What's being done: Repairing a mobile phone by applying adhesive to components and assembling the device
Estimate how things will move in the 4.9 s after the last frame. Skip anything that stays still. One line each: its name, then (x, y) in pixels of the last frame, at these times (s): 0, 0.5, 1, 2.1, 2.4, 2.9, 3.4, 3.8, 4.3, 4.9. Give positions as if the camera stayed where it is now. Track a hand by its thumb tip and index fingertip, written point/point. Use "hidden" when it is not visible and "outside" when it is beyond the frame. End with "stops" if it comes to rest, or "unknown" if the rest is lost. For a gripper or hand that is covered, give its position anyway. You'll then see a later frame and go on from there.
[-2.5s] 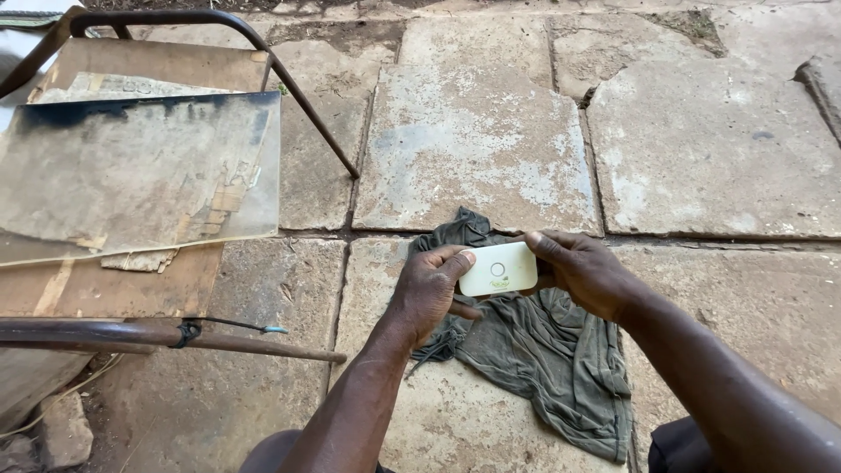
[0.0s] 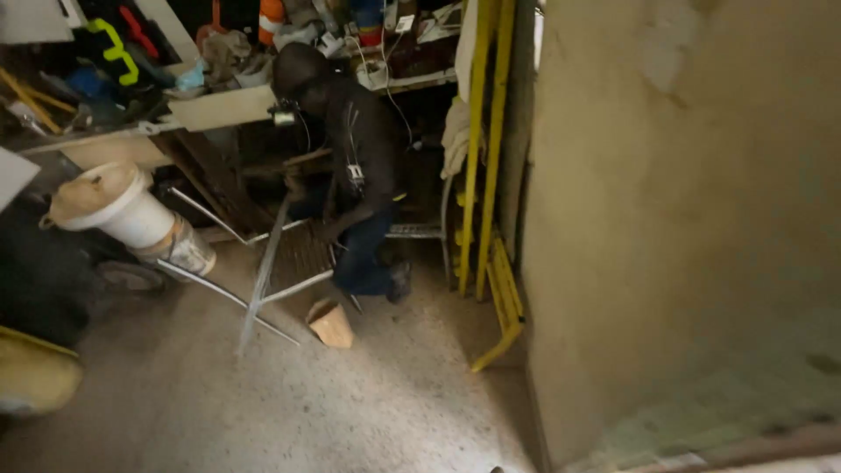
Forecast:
white pocket wifi router: hidden hidden (388, 172) (340, 61) (336, 65) (334, 83) (334, 86) (335, 76) stops

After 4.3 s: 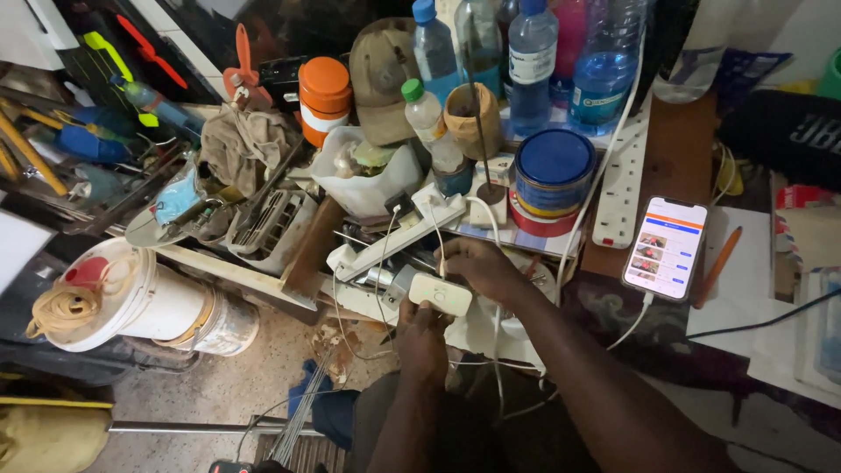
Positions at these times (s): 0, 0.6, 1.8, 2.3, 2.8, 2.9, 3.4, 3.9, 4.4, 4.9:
white pocket wifi router: (440, 294) (439, 294) (434, 294) (433, 295) (438, 293) (439, 293) (440, 270) stops
short white charging cable: (440, 242) (446, 242) (442, 244) (436, 244) (441, 242) (442, 243) (444, 238) (426, 242) stops
left hand: (427, 302)/(422, 285) (422, 300)/(419, 287) (418, 301)/(415, 287) (422, 310)/(413, 299) (427, 306)/(417, 296) (428, 306)/(418, 297) (443, 284)/(417, 271) (423, 316)/(409, 292) (464, 356)/(446, 322) (525, 400)/(532, 392)
right hand: (445, 264)/(436, 254) (447, 264)/(437, 256) (442, 266)/(432, 254) (433, 272)/(434, 262) (441, 267)/(437, 260) (442, 267)/(439, 258) (452, 254)/(451, 250) (444, 251)/(441, 245) (488, 258)/(477, 245) (714, 287)/(696, 277)

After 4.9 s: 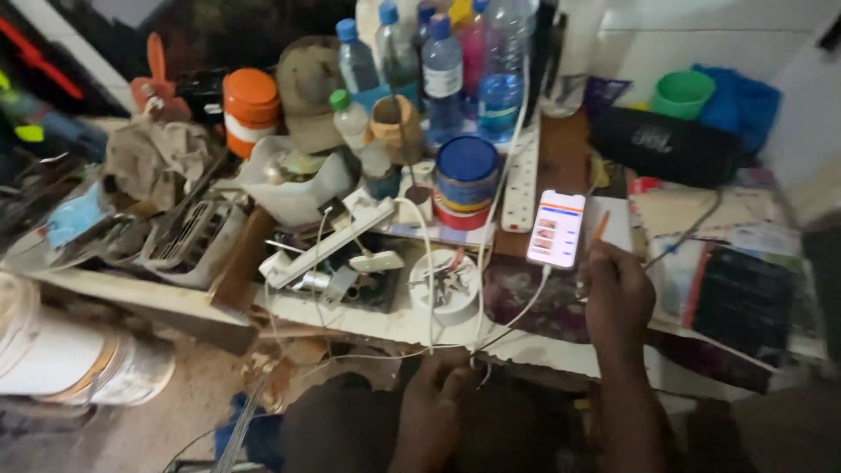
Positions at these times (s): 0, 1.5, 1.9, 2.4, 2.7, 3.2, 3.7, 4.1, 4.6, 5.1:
smartphone with lit screen: (556, 229) (563, 248) (564, 234) (570, 236) (569, 234) (574, 237) (575, 238) (576, 237) stops
left hand: (462, 372)/(467, 365) (535, 272)/(542, 263) (538, 259)/(544, 245) (542, 259)/(551, 246) (540, 256)/(546, 243) (541, 258)/(548, 247) (550, 265)/(554, 252) (549, 262)/(554, 256) (550, 263)/(555, 254) (546, 261)/(551, 246)
right hand: (596, 254)/(584, 250) (589, 265)/(584, 255) (591, 247)/(581, 235) (607, 234)/(588, 236) (595, 220)/(586, 229) (583, 211)/(577, 230) (567, 209)/(576, 226) (593, 206)/(585, 221) (598, 206)/(597, 213) (589, 202)/(591, 220)

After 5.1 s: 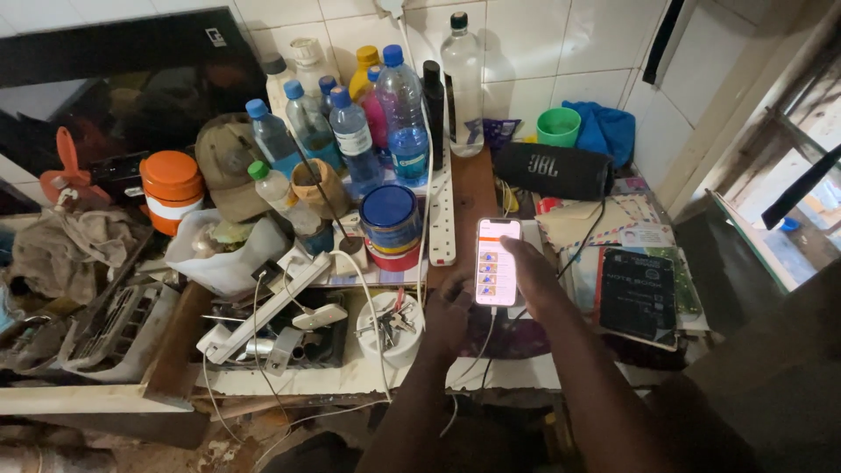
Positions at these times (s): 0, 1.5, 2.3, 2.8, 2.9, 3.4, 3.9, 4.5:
right hand: (491, 231)/(502, 244) (514, 235)/(497, 241) (479, 231)/(501, 247) (498, 232)/(502, 245) (490, 232)/(508, 245) (500, 234)/(506, 246) (495, 235)/(513, 243) (493, 251)/(491, 251)

